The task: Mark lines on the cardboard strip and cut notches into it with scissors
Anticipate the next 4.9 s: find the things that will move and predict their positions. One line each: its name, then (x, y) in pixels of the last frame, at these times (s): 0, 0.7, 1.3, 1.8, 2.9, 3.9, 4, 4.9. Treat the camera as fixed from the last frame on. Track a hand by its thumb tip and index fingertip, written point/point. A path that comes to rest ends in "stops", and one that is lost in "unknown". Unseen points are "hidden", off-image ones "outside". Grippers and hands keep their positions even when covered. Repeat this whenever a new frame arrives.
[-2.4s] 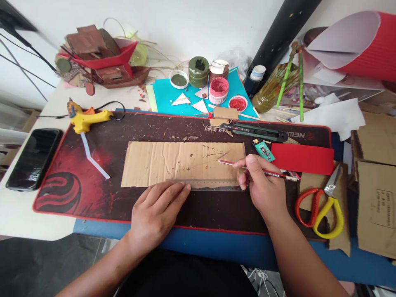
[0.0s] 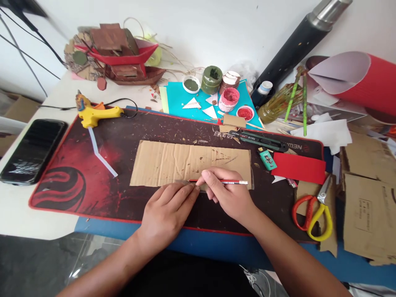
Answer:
clear plastic ruler: (203, 186) (203, 186) (203, 186) (203, 186) (203, 186) (174, 124) (173, 123) hidden
red pencil: (218, 181) (217, 184) (254, 186) (260, 187) (274, 187) (275, 191) stops
left hand: (190, 197)/(200, 188) (189, 196)/(199, 188) (186, 196)/(199, 188) (186, 196)/(198, 188) (185, 194)/(198, 187) (182, 154)/(181, 140) (183, 158)/(181, 140) unknown
right hand: (202, 170)/(194, 187) (202, 172)/(196, 189) (238, 173)/(229, 189) (246, 173)/(236, 188) (267, 172)/(246, 183) (275, 177)/(252, 183) (279, 178)/(255, 183) (277, 179)/(252, 186)

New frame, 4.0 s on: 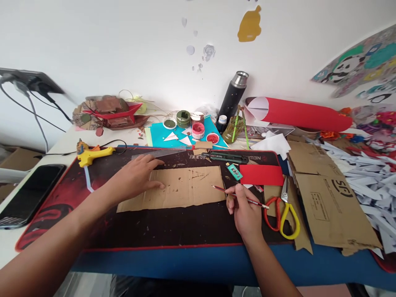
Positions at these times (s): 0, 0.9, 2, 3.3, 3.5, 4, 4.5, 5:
stained cardboard strip: (173, 188) hidden (172, 146) (183, 153) (182, 152) (178, 147) (178, 149) (181, 155)
clear plastic ruler: (158, 153) hidden hidden (133, 169) stops
red pencil: (241, 197) (238, 197) (199, 159) hidden hidden hidden hidden hidden
right hand: (238, 183)/(225, 192) (234, 184)/(222, 195) (198, 158)/(192, 159) (200, 161)/(202, 171) (200, 161)/(202, 171) (194, 166)/(198, 174) stops

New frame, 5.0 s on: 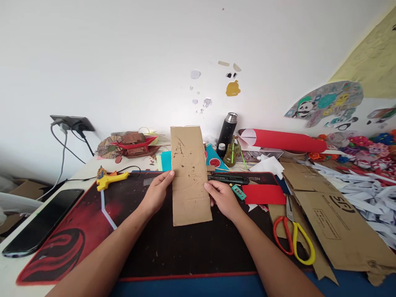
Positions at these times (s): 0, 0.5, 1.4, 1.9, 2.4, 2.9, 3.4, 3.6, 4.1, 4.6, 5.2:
stained cardboard strip: (189, 175) (189, 175) (171, 154) (139, 213) (175, 221) (188, 218) (188, 221) (188, 221) (188, 215) (171, 167) (173, 167)
left hand: (176, 171)/(182, 175) (176, 171)/(182, 174) (175, 174)/(169, 173) (142, 159)/(161, 172) (184, 197)/(189, 185) (189, 200)/(193, 189) (189, 200)/(193, 189) (189, 201)/(193, 189) (187, 195)/(189, 184) (157, 165)/(154, 155) (117, 148)/(141, 142)
right hand: (203, 182)/(204, 193) (202, 183)/(205, 194) (202, 184)/(205, 195) (205, 187)/(207, 198) (220, 168)/(215, 185) (214, 174)/(215, 188) (214, 174)/(215, 188) (214, 174)/(214, 188) (215, 173)/(211, 187) (219, 173)/(205, 191) (211, 178)/(212, 189)

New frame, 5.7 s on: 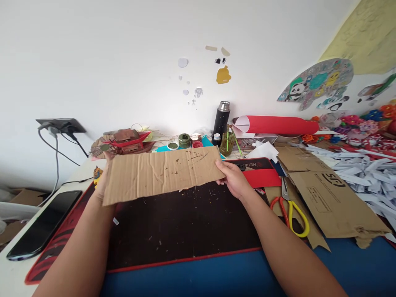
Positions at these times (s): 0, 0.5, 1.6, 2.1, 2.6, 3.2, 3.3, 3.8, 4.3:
stained cardboard strip: (166, 172) (184, 213) (167, 171) (167, 172) (168, 176) (175, 170) (174, 169) (145, 153) (143, 151)
scissors with red and yellow handles: (287, 205) (287, 205) (286, 207) (284, 209) (273, 218) (196, 191) (197, 192) (186, 172) (193, 176)
left hand: (112, 149)/(127, 159) (170, 204)/(180, 204) (167, 171)/(167, 167) (166, 171)/(167, 168) (166, 171)/(171, 171) (169, 171)/(175, 168) (168, 170)/(175, 169) (143, 152)/(145, 151) (138, 152)/(135, 148)
right hand: (216, 159)/(215, 171) (213, 161)/(209, 166) (275, 204)/(282, 202) (280, 210)/(281, 206) (272, 224)/(270, 221) (190, 183)/(186, 182) (185, 184)/(183, 182) (190, 169)/(189, 179) (204, 168)/(190, 175)

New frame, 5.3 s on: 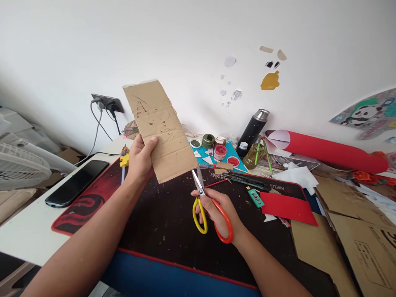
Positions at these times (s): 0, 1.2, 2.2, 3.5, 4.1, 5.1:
stained cardboard strip: (160, 132) (155, 117) (166, 128) (185, 160) (197, 206) (196, 209)
scissors with red and yellow handles: (206, 200) (210, 196) (211, 195) (223, 184) (225, 185) (203, 204)
left hand: (160, 136)/(156, 131) (171, 144)/(162, 133) (165, 142)/(164, 136) (175, 171)/(178, 168) (177, 216)/(186, 205) (199, 176)/(192, 178)
right hand: (199, 194)/(190, 196) (201, 190)/(193, 195) (203, 187)/(195, 194) (221, 173)/(207, 181) (226, 174)/(207, 181) (198, 198)/(186, 204)

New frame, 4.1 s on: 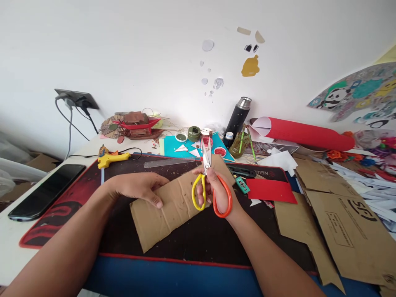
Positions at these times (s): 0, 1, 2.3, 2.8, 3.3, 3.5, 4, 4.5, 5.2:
stained cardboard strip: (181, 200) (180, 203) (182, 204) (178, 208) (145, 131) (135, 129) (126, 127) (135, 127) (133, 125)
scissors with red and yellow handles: (209, 176) (187, 197) (211, 174) (205, 177) (200, 184) (195, 189) (189, 195) stops
left hand: (161, 213)/(173, 201) (180, 170)/(174, 172) (188, 196)/(186, 178) (188, 197)/(183, 194) (139, 132)/(139, 130) (131, 130)/(130, 127) (115, 127)/(116, 129) (126, 129)/(128, 133) (126, 128)/(127, 128)
right hand: (207, 165)/(191, 174) (180, 192)/(171, 200) (209, 161)/(196, 171) (203, 167)/(189, 176) (197, 174)/(184, 182) (187, 183)/(179, 188) (177, 195)/(174, 195) stops

